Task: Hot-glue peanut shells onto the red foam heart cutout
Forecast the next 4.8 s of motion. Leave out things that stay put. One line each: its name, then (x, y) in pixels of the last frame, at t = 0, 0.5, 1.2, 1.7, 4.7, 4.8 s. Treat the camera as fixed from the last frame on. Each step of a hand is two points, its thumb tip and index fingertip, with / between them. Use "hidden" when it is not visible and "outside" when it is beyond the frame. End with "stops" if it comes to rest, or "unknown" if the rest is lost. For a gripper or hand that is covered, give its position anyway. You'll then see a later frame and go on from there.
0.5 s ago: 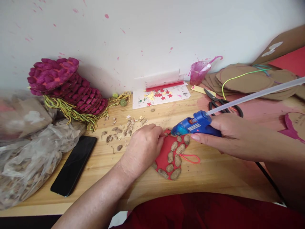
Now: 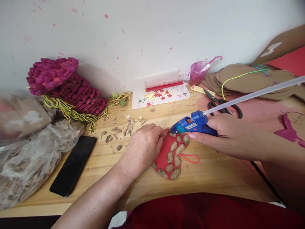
blue hot glue gun: (192, 124) (192, 126) (196, 106) (193, 106) (211, 111) (211, 111)
left hand: (159, 136)/(160, 140) (159, 135)/(160, 140) (147, 120)/(144, 125) (129, 112)/(130, 113) (121, 118)/(123, 117) (125, 120)/(124, 119)
right hand: (191, 136)/(200, 140) (191, 137)/(202, 141) (189, 112)/(193, 124) (186, 112)/(184, 121) (198, 122)/(193, 125) (198, 121)/(196, 123)

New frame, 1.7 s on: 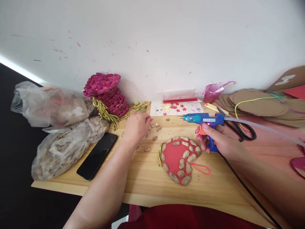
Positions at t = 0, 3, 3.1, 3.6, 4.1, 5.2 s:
blue hot glue gun: (207, 120) (223, 125) (223, 125) (222, 125) (223, 124) (214, 124)
left hand: (149, 118)/(149, 119) (140, 122)/(142, 122) (143, 125)/(142, 124) (139, 125)/(141, 125) (142, 121)/(144, 121) (149, 121)/(151, 121)
right hand: (200, 124)/(197, 132) (211, 132)/(207, 135) (211, 132)/(209, 134) (211, 131)/(210, 137) (210, 131)/(209, 136) (204, 135)/(208, 142)

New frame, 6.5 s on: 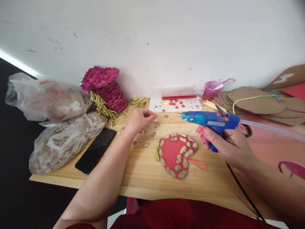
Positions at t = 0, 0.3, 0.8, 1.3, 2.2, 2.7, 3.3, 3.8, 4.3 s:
blue hot glue gun: (212, 121) (213, 121) (213, 122) (211, 120) (199, 129) (209, 118) (206, 121) (208, 118) (224, 118)
red foam heart with peanut shells: (177, 153) (177, 153) (177, 153) (177, 153) (176, 153) (177, 146) (178, 144) (181, 140) (179, 140)
peanut shell: (156, 116) (164, 115) (168, 117) (168, 118) (171, 173) (210, 184) (177, 166) (184, 162) (176, 123)
left hand: (156, 117)/(155, 118) (166, 115)/(162, 118) (169, 118)/(166, 121) (169, 118)/(165, 121) (171, 178)/(168, 173) (211, 188)/(207, 182) (176, 166)/(173, 163) (183, 165)/(181, 163) (177, 123)/(173, 125)
right hand: (202, 129)/(204, 139) (204, 130)/(204, 138) (204, 130)/(205, 139) (203, 129)/(204, 137) (195, 132)/(198, 144) (204, 121)/(200, 129) (202, 126)/(200, 136) (203, 121)/(201, 129) (215, 124)/(209, 133)

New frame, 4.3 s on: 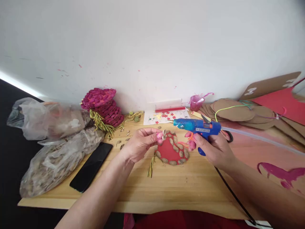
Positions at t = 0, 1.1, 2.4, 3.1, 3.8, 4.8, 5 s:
blue hot glue gun: (200, 128) (195, 137) (196, 136) (195, 134) (194, 134) (193, 140) (194, 139)
peanut shell: (164, 134) (161, 132) (162, 133) (161, 132) (161, 132) (159, 130) (158, 129)
left hand: (163, 134)/(162, 136) (160, 132)/(159, 133) (160, 133)/(160, 134) (159, 132)/(159, 134) (160, 133)/(159, 134) (157, 130)/(157, 134) (157, 129)/(156, 135)
right hand: (194, 134)/(191, 141) (189, 142)/(193, 153) (189, 142)/(187, 148) (188, 140)/(195, 153) (187, 141)/(194, 150) (187, 147)/(195, 155) (188, 147)/(196, 155)

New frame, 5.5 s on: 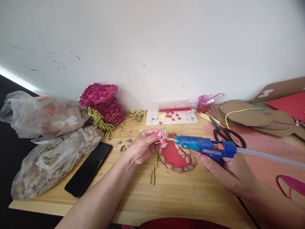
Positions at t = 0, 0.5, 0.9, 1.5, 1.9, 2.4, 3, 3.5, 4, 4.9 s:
blue hot glue gun: (207, 147) (206, 146) (199, 133) (195, 136) stops
peanut shell: (164, 133) (164, 132) (175, 149) hidden hidden hidden hidden hidden hidden hidden
left hand: (162, 133)/(161, 138) (162, 132)/(161, 139) (175, 150)/(173, 149) (176, 161)/(173, 163) (176, 162)/(174, 163) (176, 162)/(174, 163) (177, 161)/(173, 164) (175, 161)/(175, 162) (171, 156)/(173, 157) (177, 162)/(177, 165)
right hand: (199, 155)/(202, 162) (199, 155)/(196, 158) (194, 141)/(197, 150) (191, 143)/(189, 150) (189, 143)/(190, 149) (190, 143)/(190, 150) (189, 142)/(188, 148) (187, 144)/(190, 149) stops

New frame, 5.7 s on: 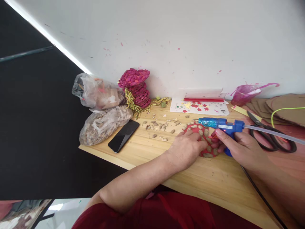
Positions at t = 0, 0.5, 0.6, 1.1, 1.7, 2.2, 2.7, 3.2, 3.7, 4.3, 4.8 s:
blue hot glue gun: (223, 126) (224, 125) (223, 126) (223, 126) (223, 126) (223, 126) (223, 126) (223, 126) (221, 125) (227, 124) (291, 121)
right hand: (213, 131)/(213, 138) (212, 131)/(213, 136) (213, 130)/(213, 136) (215, 131)/(213, 136) (215, 132)/(213, 137) (215, 131)/(213, 137) (215, 131)/(214, 138) (215, 131)/(213, 137) (217, 130)/(220, 141) (224, 132)/(221, 139) (286, 134)/(266, 144)

